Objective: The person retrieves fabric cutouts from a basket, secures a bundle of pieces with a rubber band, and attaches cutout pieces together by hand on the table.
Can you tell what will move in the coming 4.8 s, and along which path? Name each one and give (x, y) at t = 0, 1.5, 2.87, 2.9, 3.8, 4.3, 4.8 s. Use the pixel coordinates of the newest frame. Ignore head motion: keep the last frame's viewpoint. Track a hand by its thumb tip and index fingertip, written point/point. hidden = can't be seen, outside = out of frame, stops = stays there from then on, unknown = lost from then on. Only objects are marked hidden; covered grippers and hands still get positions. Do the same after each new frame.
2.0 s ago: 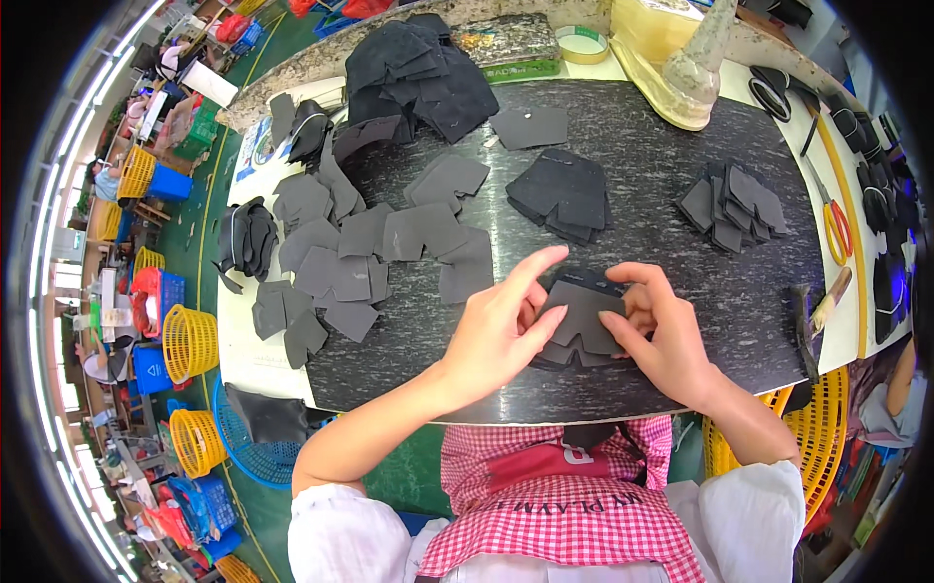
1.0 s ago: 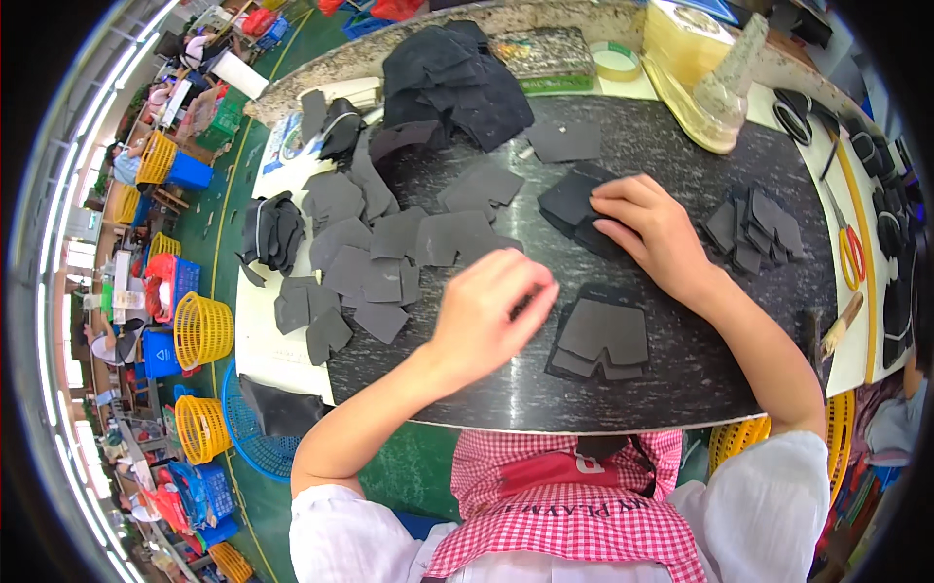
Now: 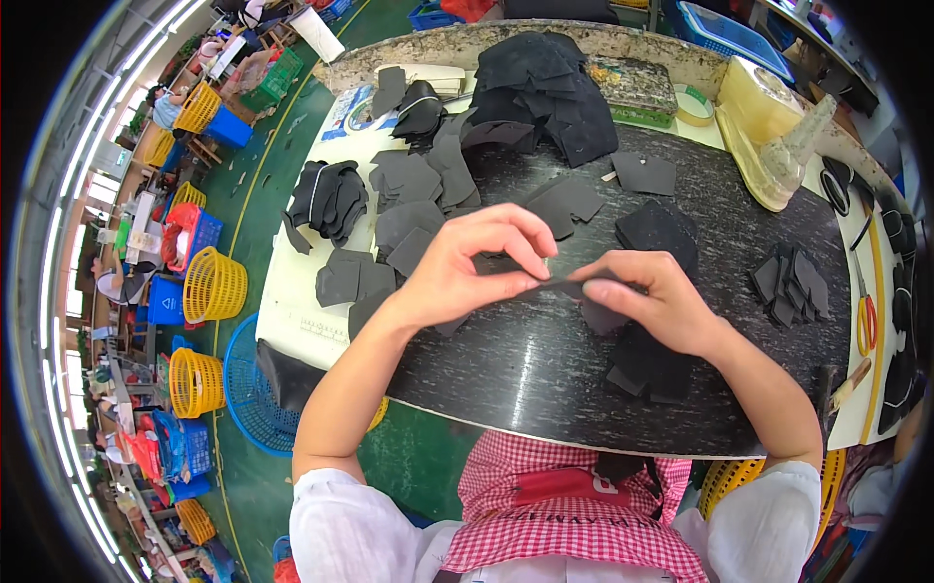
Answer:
grey notched fabric cutout: (555, 287) (634, 470) (639, 354) (637, 354) hidden hidden hidden
grey notched fabric cutout: hidden hidden hidden hidden (651, 315) (645, 364) (651, 434)
left hand: (533, 289)/(538, 278) (594, 479)/(619, 461) (593, 398)/(612, 371) (588, 394)/(602, 370) (678, 237)/(691, 230) (629, 362)/(644, 311) (623, 475)/(655, 412)
right hand: (585, 287)/(579, 283) (655, 458)/(660, 414) (622, 449)/(630, 367) (624, 447)/(631, 368) (673, 411)/(693, 345) (670, 373)/(673, 359) (663, 451)/(643, 437)

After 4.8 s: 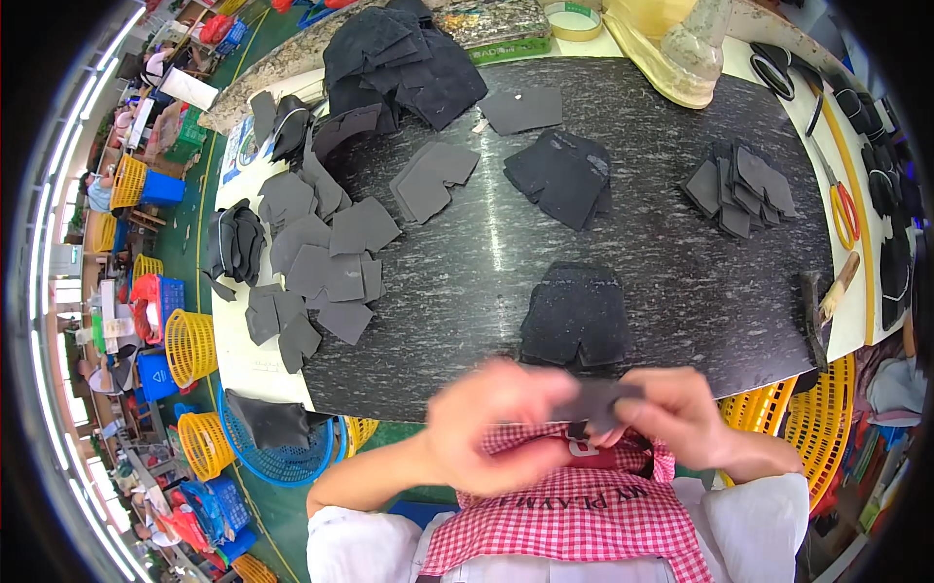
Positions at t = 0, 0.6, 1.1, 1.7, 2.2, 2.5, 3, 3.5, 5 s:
black fabric cutout: (575, 315) (575, 315) (575, 315) (575, 315) (557, 292) (565, 363) (746, 143) hidden hidden
grey notched fabric cutout: (595, 402) (589, 357) (583, 323) (587, 325) (561, 331) (563, 409) (760, 186) stops
black fabric cutout: (558, 176) (558, 176) (558, 176) (558, 176) (558, 176) (558, 176) (558, 176) (606, 245) (585, 307)
left hand: (564, 458)/(577, 387) (562, 416)/(576, 364) (547, 332)/(545, 262) (551, 327)/(567, 305) (497, 342)/(487, 337) (488, 331)/(484, 327) (537, 277)/(539, 262) (572, 271)/(580, 204) (336, 253)/(324, 214)
right hand: (613, 420)/(588, 406) (600, 434)/(591, 387) (610, 331)/(614, 275) (632, 312)/(630, 301) (554, 383)/(545, 291) (567, 428)/(530, 411) (618, 230)/(610, 177) (676, 276)/(676, 237) (364, 177)/(333, 140)

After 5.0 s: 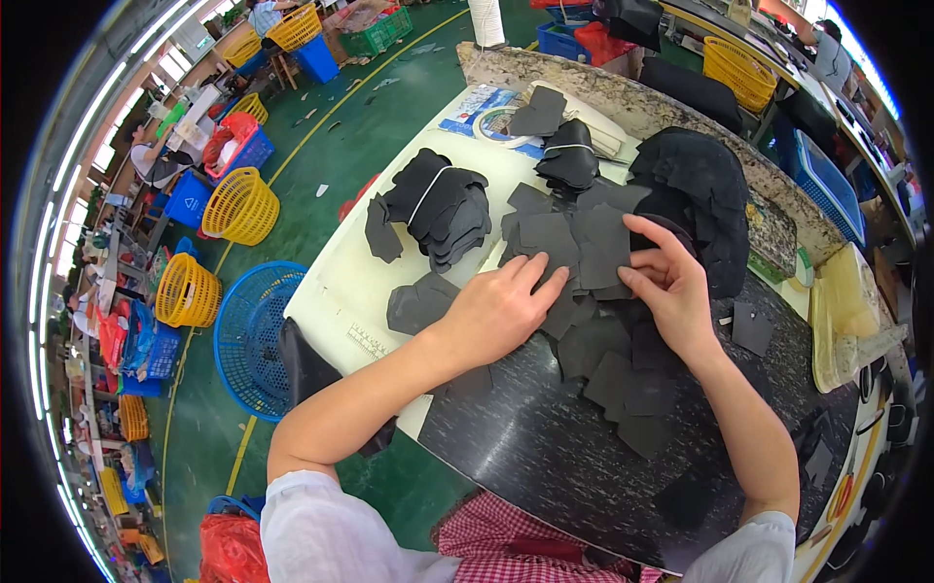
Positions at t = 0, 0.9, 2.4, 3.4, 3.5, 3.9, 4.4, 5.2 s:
banded bundle of black cutouts: (438, 201) (438, 201) (438, 201) (438, 201) (438, 201) (438, 201) (438, 201) (446, 160)
left hand: (532, 303)/(559, 267) (450, 371)/(466, 351) (563, 349)/(572, 320) (657, 477)/(685, 447) (655, 478)/(686, 451) (657, 477)/(682, 466) (516, 290)/(510, 256) (413, 166)/(405, 123)
right hand: (623, 275)/(625, 220) (619, 287)/(611, 265) (619, 193)/(606, 170) (680, 521)/(688, 504) (679, 522)/(687, 504) (684, 547)/(692, 525) (720, 479)/(726, 465) (691, 457)/(696, 445)

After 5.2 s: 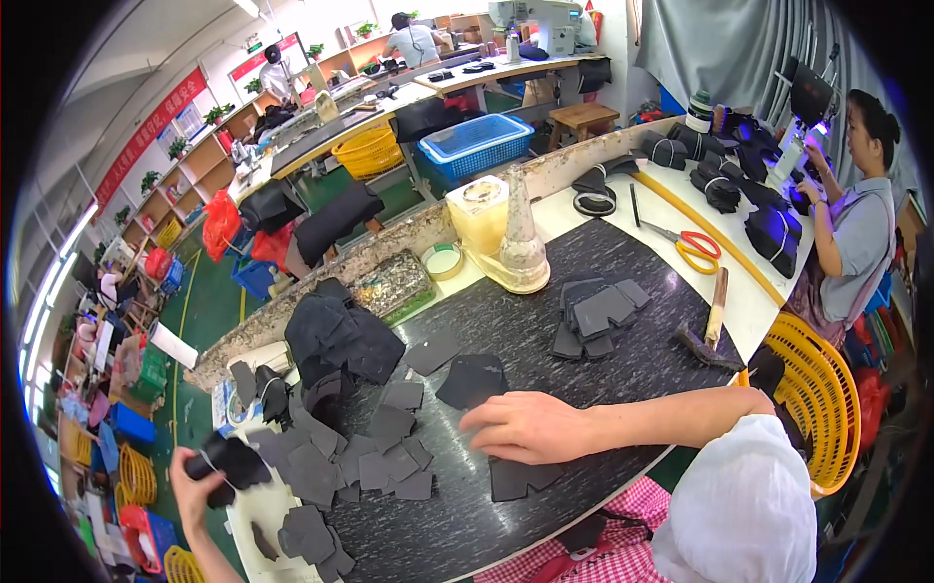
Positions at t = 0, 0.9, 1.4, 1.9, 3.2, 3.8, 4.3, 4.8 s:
banded bundle of black cutouts: (228, 465) (641, 150) (607, 191) stops
black fabric cutout: (471, 380) (471, 380) (461, 383) (543, 473) (529, 477) stops
grey fabric cutout: hidden hidden hidden hidden (390, 389) (491, 484) hidden hidden
grey fabric cutout: hidden hidden hidden hidden hidden (381, 461) (381, 461) (314, 454)
left hand: (221, 482)/(196, 464) (450, 420)/(447, 401) (464, 435)/(456, 442) (496, 443)/(490, 415) (401, 480)/(392, 466) (482, 491)/(504, 478) (394, 489)/(385, 481) (296, 466)/(301, 470)
right hand: (487, 455)/(480, 447) (641, 150)/(646, 146) (489, 417)/(471, 400) (573, 478)/(560, 465) (394, 380)/(393, 377) (543, 459)/(524, 428) (429, 461)/(414, 450) (430, 484)/(409, 475)

